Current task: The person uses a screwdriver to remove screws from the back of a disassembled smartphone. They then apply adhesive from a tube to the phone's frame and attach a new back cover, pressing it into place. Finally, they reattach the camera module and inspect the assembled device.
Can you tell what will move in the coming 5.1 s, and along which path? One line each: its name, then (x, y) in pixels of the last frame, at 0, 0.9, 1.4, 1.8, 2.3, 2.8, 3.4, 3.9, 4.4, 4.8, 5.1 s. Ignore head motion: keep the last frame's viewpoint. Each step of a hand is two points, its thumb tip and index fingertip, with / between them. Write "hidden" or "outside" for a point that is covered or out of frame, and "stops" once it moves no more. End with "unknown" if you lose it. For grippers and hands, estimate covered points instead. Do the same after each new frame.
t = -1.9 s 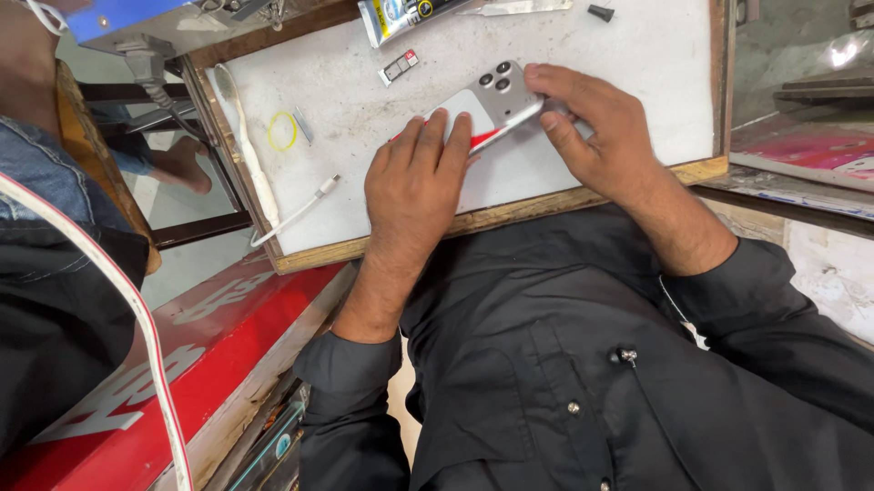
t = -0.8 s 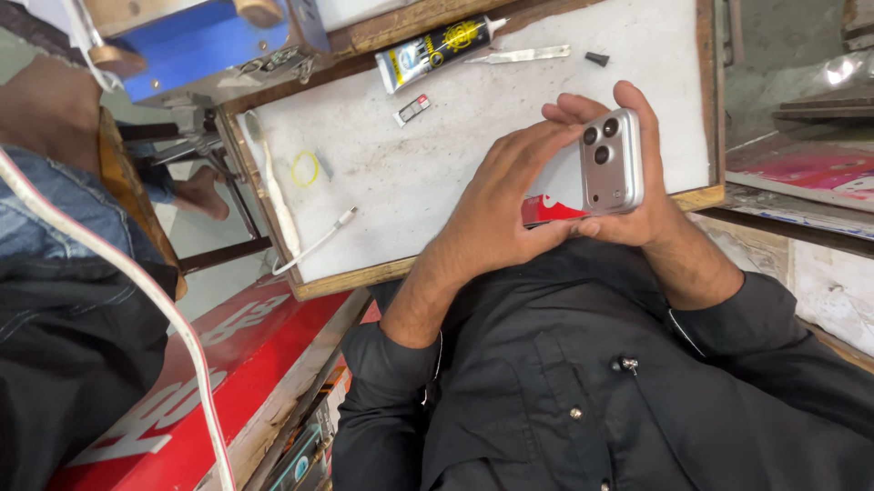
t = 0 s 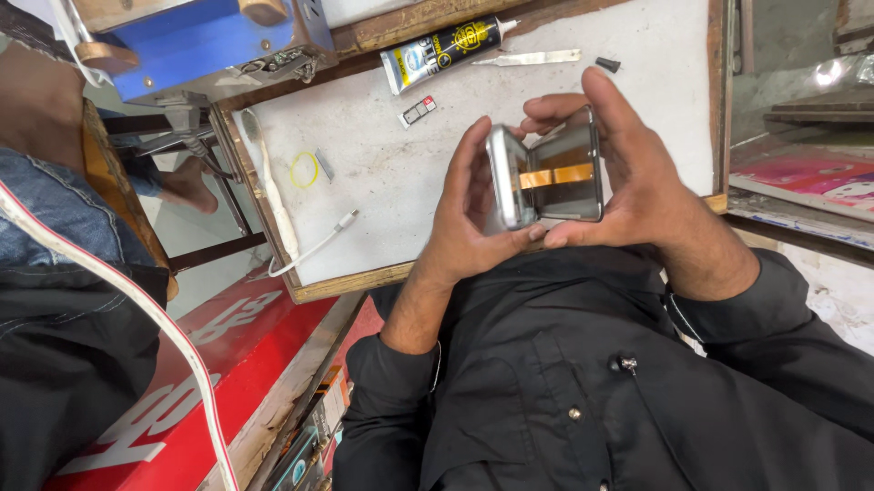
silver smartphone body with red and white back: (507, 177) (519, 194) (505, 199) (493, 214) stops
black phone screen panel: (568, 169) (671, 159) (577, 202) (594, 204) (617, 190) (635, 186) (526, 114) (499, 174) (498, 174) (490, 167) (498, 165)
left hand: (540, 235)/(485, 125) (544, 239)/(500, 149) (469, 221)/(442, 176) (561, 179)/(555, 172) (560, 175)/(555, 182) (556, 175)/(550, 175) (396, 200)/(394, 186) (435, 104)/(414, 80) (450, 83)/(436, 77) (423, 121)/(415, 118) (411, 218)/(406, 213)
right hand: (551, 249)/(590, 80) (641, 233)/(722, 42) (563, 261)/(592, 121) (577, 260)/(595, 125) (584, 236)/(586, 130) (590, 238)/(607, 123) (526, 173)/(530, 73) (510, 217)/(490, 133) (500, 221)/(476, 147) (501, 219)/(479, 150) (536, 236)/(504, 168)

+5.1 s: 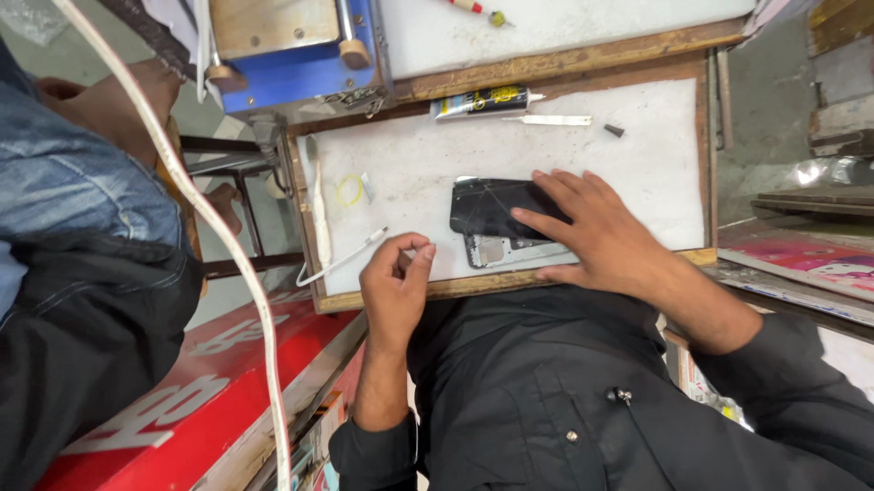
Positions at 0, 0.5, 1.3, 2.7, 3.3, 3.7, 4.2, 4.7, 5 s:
silver smartphone body with red and white back: (522, 248) (522, 227) (528, 214) (545, 176) (544, 181) (520, 187) (524, 189) (531, 185) (519, 188)
black phone screen panel: (513, 209) (521, 199) (524, 193) hidden hidden hidden hidden hidden hidden
SIM tray with red card: hidden hidden (490, 239) (473, 176) (501, 181) (471, 187) (475, 198) (481, 184) (470, 187)
left hand: (429, 249)/(426, 244) (465, 273)/(464, 269) (492, 246)/(489, 244) (477, 184)/(477, 178) (495, 188)/(494, 179) (472, 189)/(467, 186) (465, 207)/(458, 173) (485, 191)/(471, 159) (467, 186)/(467, 174)
right hand: (543, 276)/(519, 211) (564, 243)/(548, 189) (558, 239)/(558, 183) (557, 165)/(528, 151) (554, 172)/(527, 160) (531, 190)/(528, 167) (535, 190)/(526, 167) (545, 184)/(535, 157) (534, 189)/(534, 162)

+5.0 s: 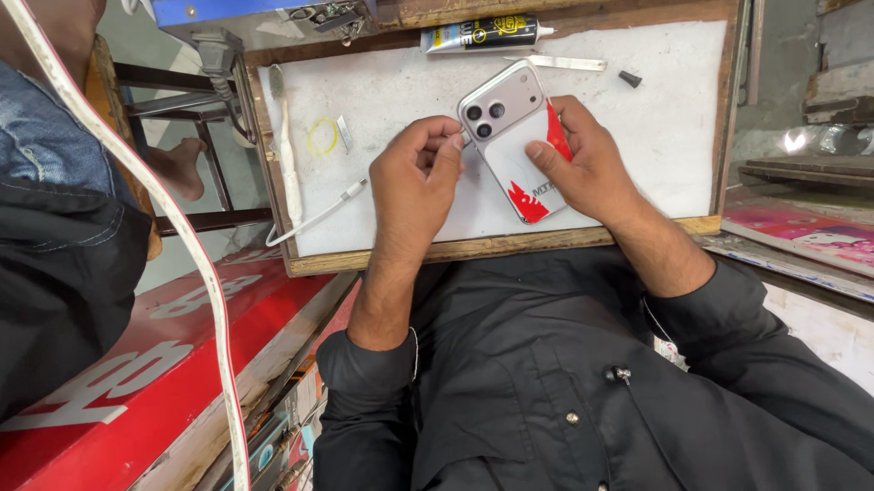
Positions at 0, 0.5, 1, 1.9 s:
silver smartphone body with red and white back: (520, 142) (519, 142) (537, 151) (510, 110)
black phone screen panel: hidden hidden (534, 142) (512, 105)
SIM tray with red card: (464, 139) (461, 140) (511, 178) (523, 189)
left hand: (458, 139)/(458, 126) (457, 146)/(459, 141) (505, 186)/(506, 182) (518, 195)/(520, 188)
right hand: (531, 146)/(532, 115) (535, 149)/(534, 119) (567, 124)/(547, 90) (548, 129)/(539, 65)

